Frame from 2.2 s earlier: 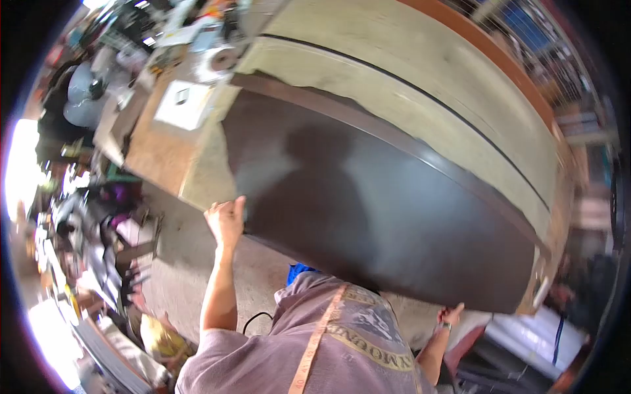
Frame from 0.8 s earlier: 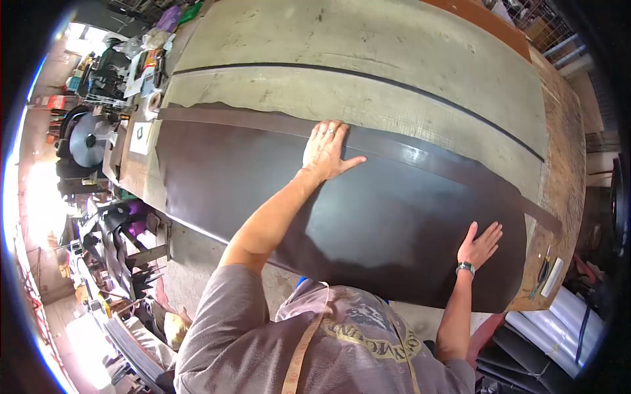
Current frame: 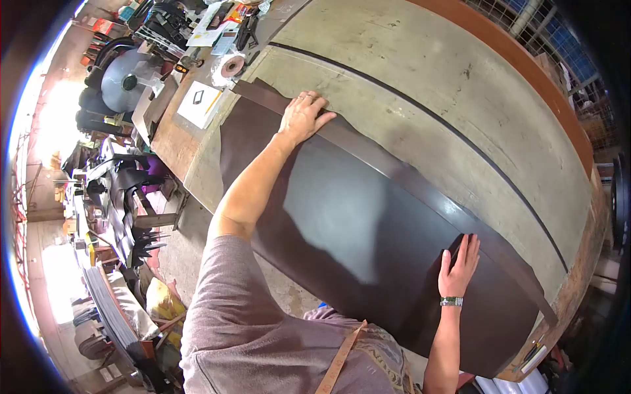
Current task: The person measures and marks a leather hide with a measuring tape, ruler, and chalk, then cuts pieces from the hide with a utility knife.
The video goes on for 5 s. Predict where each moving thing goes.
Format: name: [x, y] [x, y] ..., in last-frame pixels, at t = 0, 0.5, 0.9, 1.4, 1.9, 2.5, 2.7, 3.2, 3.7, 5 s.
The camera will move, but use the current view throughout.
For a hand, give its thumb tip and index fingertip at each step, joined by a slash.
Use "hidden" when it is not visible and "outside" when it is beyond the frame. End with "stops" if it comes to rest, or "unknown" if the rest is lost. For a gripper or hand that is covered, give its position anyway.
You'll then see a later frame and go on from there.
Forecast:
long metal ruler: [399, 172] [389, 171] [400, 184] [405, 193] [407, 200] [408, 190] [393, 176] [427, 163] stops
left hand: [335, 116]/[325, 104] [343, 116]/[326, 104] [351, 112]/[324, 108] [358, 126]/[345, 110] [382, 178]/[381, 145] [368, 166]/[366, 134] [304, 117]/[286, 94] [265, 106]/[244, 100] [439, 232]/[438, 202] [530, 316]/[543, 295]
right hand: [449, 251]/[468, 235] [428, 234]/[444, 215] [427, 241]/[446, 224] [437, 249]/[462, 236] [462, 241]/[484, 231] [460, 239]/[481, 230] [460, 239]/[480, 228] [462, 244]/[482, 236] [472, 275]/[491, 261] [521, 372]/[520, 369]

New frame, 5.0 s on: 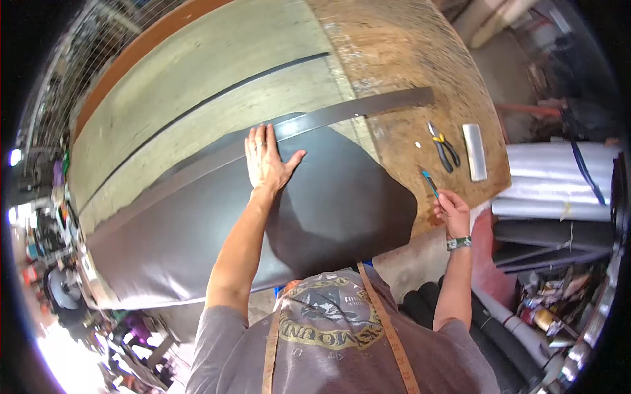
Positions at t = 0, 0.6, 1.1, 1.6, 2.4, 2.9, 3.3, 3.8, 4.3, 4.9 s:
teal utility knife: [430, 183] [431, 176] [254, 198] [120, 220] [75, 249] [75, 248] [77, 243] [76, 252] [80, 245] [84, 248]
left hand: [302, 152]/[269, 125] [299, 155]/[262, 129] [198, 190]/[175, 176] [97, 237]/[91, 242] [93, 244]/[87, 249] [94, 243]/[87, 249] [98, 241]/[87, 247] unknown
right hand: [443, 194]/[439, 190] [433, 161]/[437, 157] [385, 175]/[401, 158] [156, 172]/[181, 169] [79, 245]/[84, 238] [82, 245]/[84, 240] [84, 242]/[84, 239] [89, 238]/[90, 234] [93, 234]/[95, 229] [114, 217]/[116, 212]

